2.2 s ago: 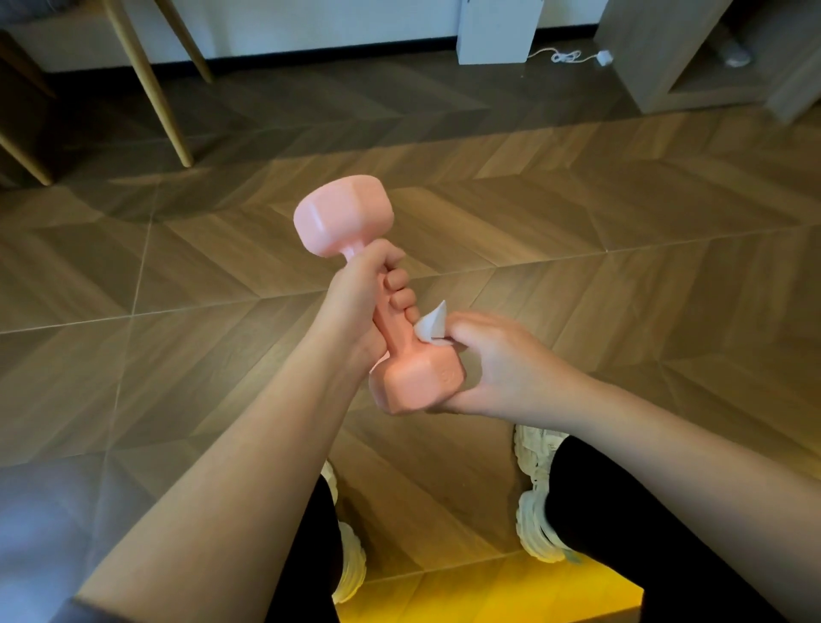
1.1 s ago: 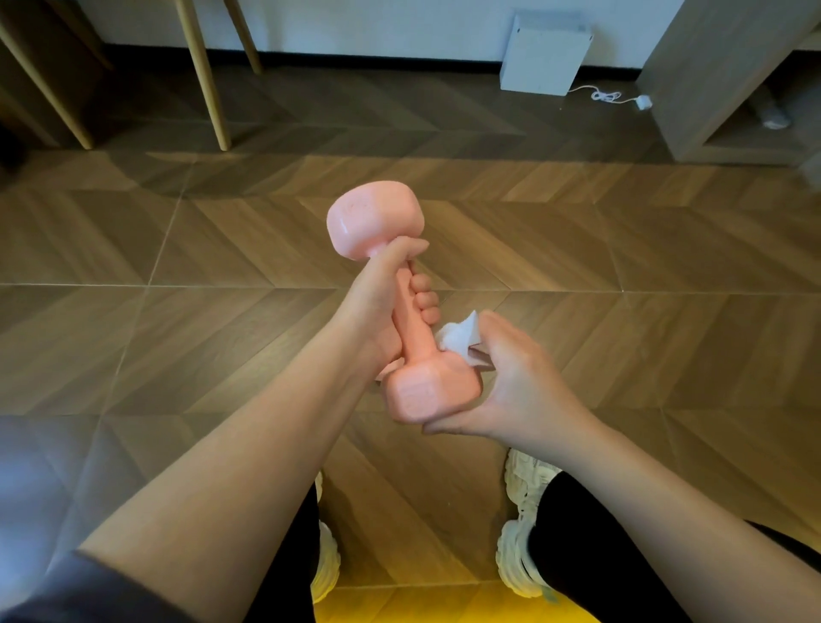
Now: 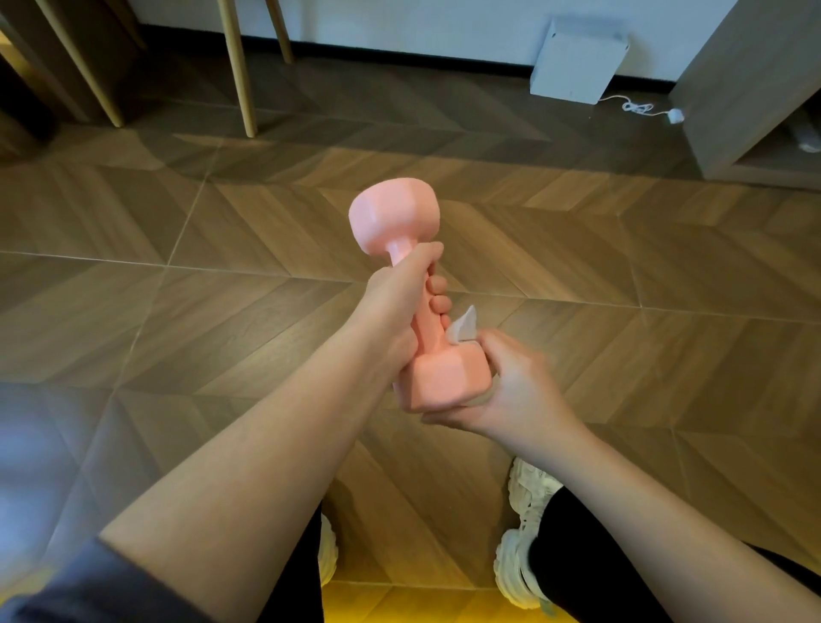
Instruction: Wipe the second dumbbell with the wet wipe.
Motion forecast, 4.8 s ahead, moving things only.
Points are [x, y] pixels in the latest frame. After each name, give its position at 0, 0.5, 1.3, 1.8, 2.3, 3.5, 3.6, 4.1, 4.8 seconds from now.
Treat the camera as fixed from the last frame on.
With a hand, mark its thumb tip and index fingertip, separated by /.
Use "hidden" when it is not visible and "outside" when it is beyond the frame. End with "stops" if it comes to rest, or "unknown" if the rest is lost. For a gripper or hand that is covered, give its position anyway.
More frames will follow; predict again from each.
white wet wipe: [463, 328] [476, 331] [448, 357] [445, 360] [456, 356] [463, 351] [470, 337] [454, 358] [463, 355]
left hand: [445, 253]/[431, 271] [453, 251]/[440, 267] [448, 244]/[438, 269] [445, 243]/[433, 266] [447, 245]/[436, 270] [455, 247]/[438, 264] [460, 244]/[441, 263] [463, 247]/[446, 270] [463, 254]/[440, 270]
right hand: [418, 427]/[455, 370] [420, 415]/[462, 347] [426, 397]/[441, 342] [429, 402]/[447, 322] [426, 420]/[443, 352] [426, 430]/[458, 355] [422, 430]/[461, 356] [434, 407]/[455, 350] [429, 419]/[461, 358]

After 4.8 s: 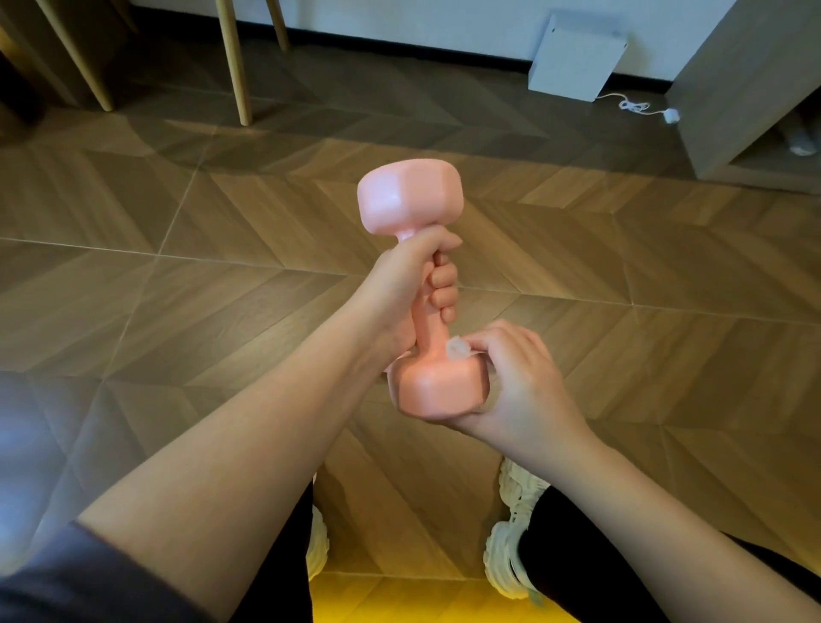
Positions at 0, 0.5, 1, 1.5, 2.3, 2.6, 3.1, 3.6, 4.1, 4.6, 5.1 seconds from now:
pink dumbbell: [425, 290] [418, 290] [415, 291] [407, 286] [419, 288] [411, 286] [409, 285] [417, 295] [424, 301] [423, 303] [414, 293]
white wet wipe: [458, 347] [450, 338] [442, 347] [436, 353] [451, 339] [439, 334] [441, 331] [446, 338] [449, 343] [455, 338] [440, 343]
left hand: [460, 246]/[437, 261] [455, 248]/[430, 263] [452, 251]/[436, 268] [433, 246]/[421, 262] [451, 244]/[434, 263] [445, 241]/[426, 261] [445, 239]/[425, 258] [454, 253]/[438, 268] [467, 270]/[444, 271] [454, 265]/[434, 279] [444, 243]/[424, 262]
right hand: [424, 410]/[456, 350] [410, 409]/[443, 351] [419, 392]/[454, 355] [404, 387]/[424, 361] [440, 369]/[444, 349] [414, 412]/[432, 347] [422, 405]/[437, 343] [427, 402]/[447, 353] [419, 390]/[457, 358] [425, 368]/[462, 355] [432, 407]/[444, 348]

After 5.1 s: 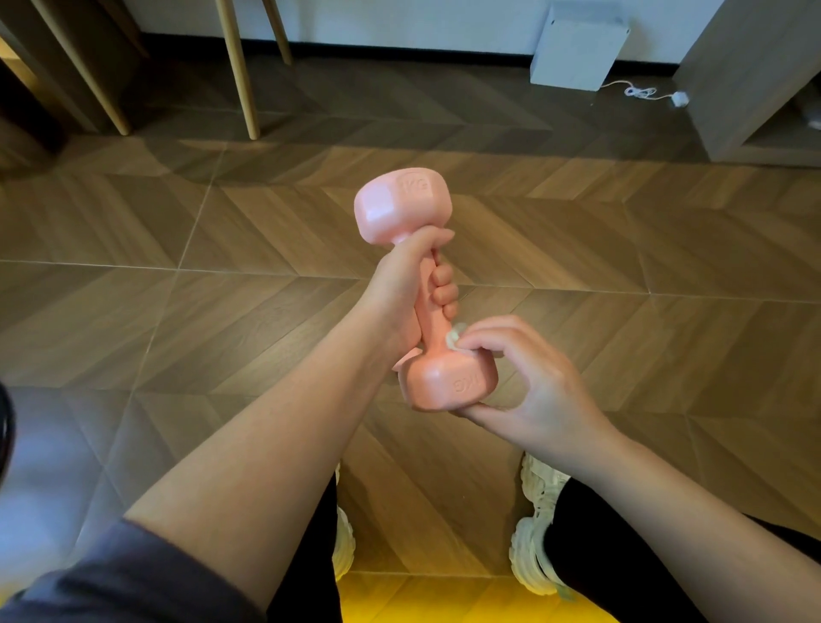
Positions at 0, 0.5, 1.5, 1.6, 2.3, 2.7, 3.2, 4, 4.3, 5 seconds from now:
pink dumbbell: [426, 292] [426, 294] [443, 296] [445, 290] [443, 299] [444, 297] [437, 309] [442, 310] [460, 291] [440, 309]
white wet wipe: [454, 339] [457, 337] [470, 343] [475, 337] [471, 342] [471, 340] [486, 363] [528, 290] [477, 341] [467, 348]
left hand: [453, 241]/[435, 260] [456, 247]/[436, 266] [482, 254]/[466, 271] [486, 254]/[467, 266] [479, 260]/[462, 275] [477, 265]/[466, 274] [449, 258]/[458, 276] [483, 324]/[493, 300] [490, 307]/[462, 293] [465, 258]/[460, 268]
right hand: [450, 402]/[458, 343] [444, 408]/[454, 344] [444, 400]/[469, 354] [445, 390]/[477, 345] [449, 405]/[469, 358] [436, 406]/[454, 363] [470, 353]/[475, 352] [499, 334]/[503, 305] [527, 305]/[510, 310] [447, 432]/[445, 381]

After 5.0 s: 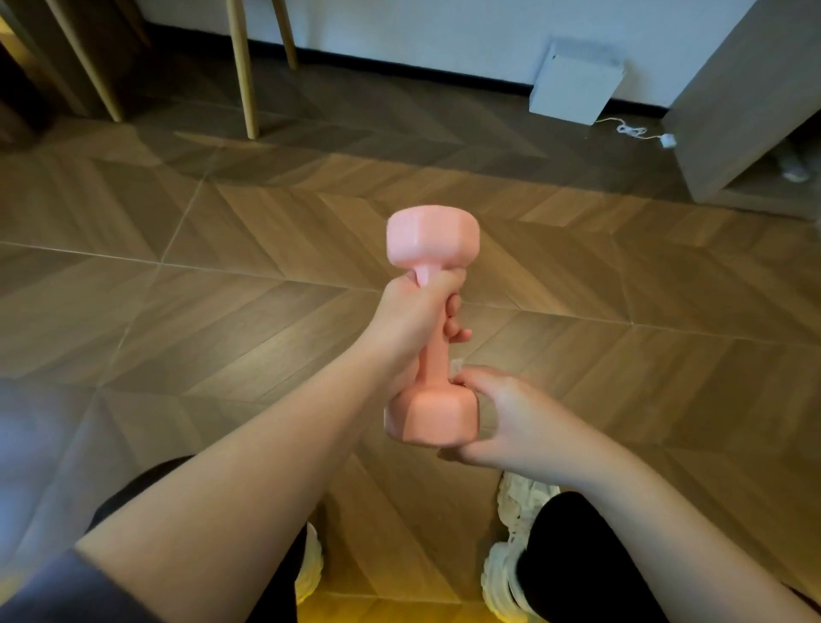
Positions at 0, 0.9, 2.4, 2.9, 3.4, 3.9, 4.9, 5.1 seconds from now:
pink dumbbell: [432, 326] [435, 315] [431, 314] [424, 316] [439, 321] [447, 327] [544, 284] [565, 263]
white wet wipe: [457, 369] [463, 366] [467, 353] [451, 370] [463, 395] [471, 386] [487, 310] [501, 281]
left hand: [461, 277]/[455, 287] [475, 261]/[462, 275] [470, 267]/[448, 280] [461, 265]/[445, 285] [475, 274]/[466, 286] [480, 280]/[474, 291] [475, 283]/[477, 324] [517, 295]/[524, 316]
right hand: [432, 454]/[433, 401] [439, 433]/[459, 371] [437, 421]/[459, 359] [425, 431]/[437, 375] [452, 376]/[458, 368] [464, 379]/[450, 381] [499, 314]/[482, 317] [512, 291]/[503, 303]

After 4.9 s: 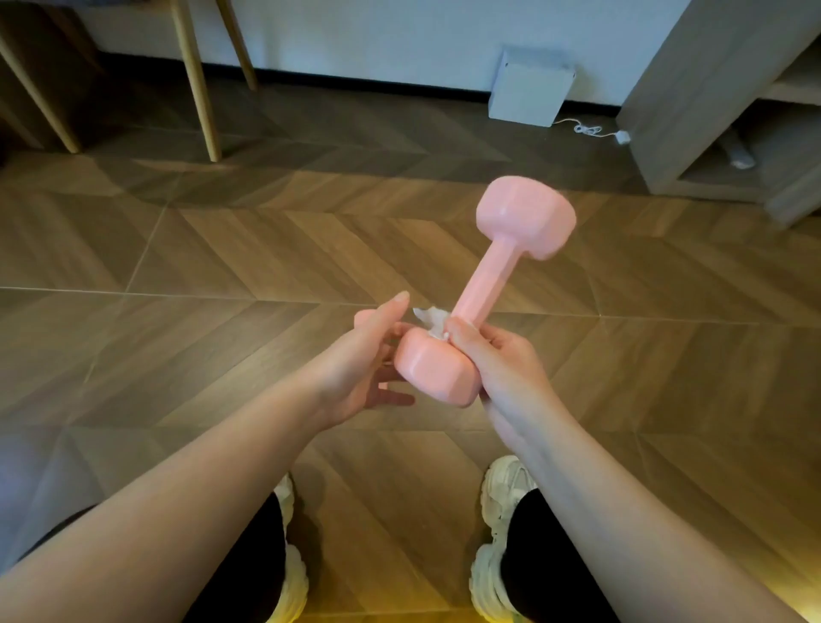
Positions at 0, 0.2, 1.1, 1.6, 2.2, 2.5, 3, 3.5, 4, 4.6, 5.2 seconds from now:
pink dumbbell: [484, 290] [499, 269] [506, 304] [498, 314] [508, 305] [514, 303] [506, 271] [516, 278] [518, 283] [518, 293] [524, 310]
white wet wipe: [432, 320] [442, 291] [504, 271] [528, 282] [541, 271] [529, 264] [464, 286] [470, 288] [476, 293] [476, 296] [548, 300]
left hand: [415, 295]/[430, 333] [453, 304]/[469, 322] [467, 332]/[467, 345] [474, 352]/[436, 306] [488, 363]/[443, 283] [457, 301]/[461, 345] [438, 288]/[468, 314] [444, 297]/[475, 322] [453, 304]/[469, 329] [458, 307]/[460, 326] [461, 319]/[456, 332]
right hand: [444, 323]/[428, 326] [454, 299]/[447, 312] [509, 267]/[496, 269] [517, 269]/[525, 275] [532, 259]/[538, 269] [522, 257]/[523, 261] [445, 286]/[440, 291] [460, 303]/[446, 286] [454, 291]/[444, 295] [460, 297]/[439, 297] [532, 254]/[535, 267]

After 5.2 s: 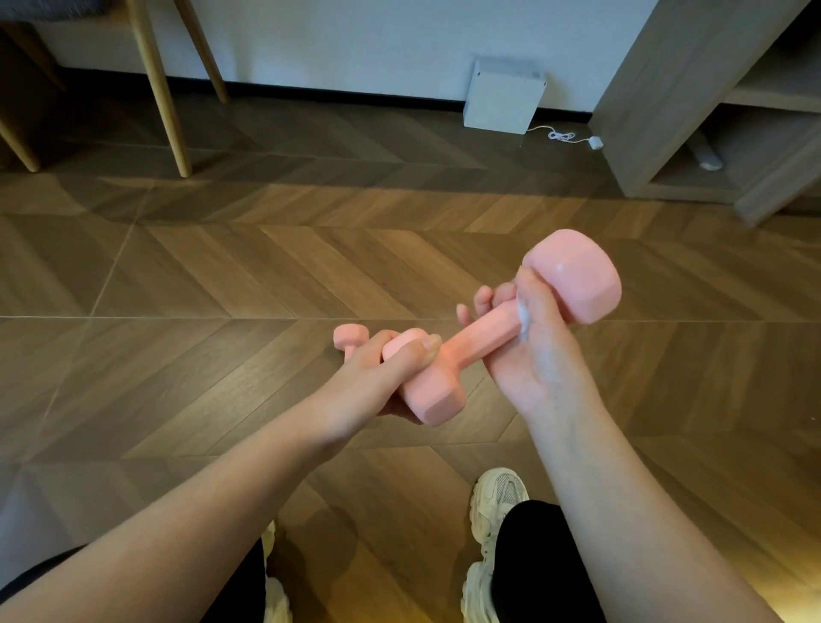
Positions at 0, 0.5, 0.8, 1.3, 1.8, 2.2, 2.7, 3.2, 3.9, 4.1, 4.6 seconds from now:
pink dumbbell: [498, 326] [485, 309] [488, 302] [499, 327] [502, 334] [506, 323] [515, 333] [519, 316] [518, 291] [522, 302] [513, 289]
white wet wipe: [522, 315] [451, 319] [453, 312] [524, 312] [521, 316] [478, 324] [531, 309] [548, 307] [504, 297] [500, 306] [473, 308]
left hand: [430, 341]/[430, 350] [425, 325]/[433, 342] [425, 326]/[439, 339] [439, 344]/[427, 349] [462, 377]/[426, 327] [470, 381]/[423, 314] [442, 331]/[473, 388] [427, 299]/[457, 333] [463, 392]/[463, 284] [479, 362]/[426, 270] [400, 287]/[472, 330]
right hand: [504, 268]/[507, 281] [411, 316]/[401, 325] [422, 311]/[407, 318] [509, 263]/[510, 275] [502, 278]/[510, 285] [428, 311]/[429, 320] [510, 276]/[527, 281] [526, 274]/[535, 282] [442, 285]/[448, 288] [441, 284]/[446, 291] [425, 301]/[403, 295]

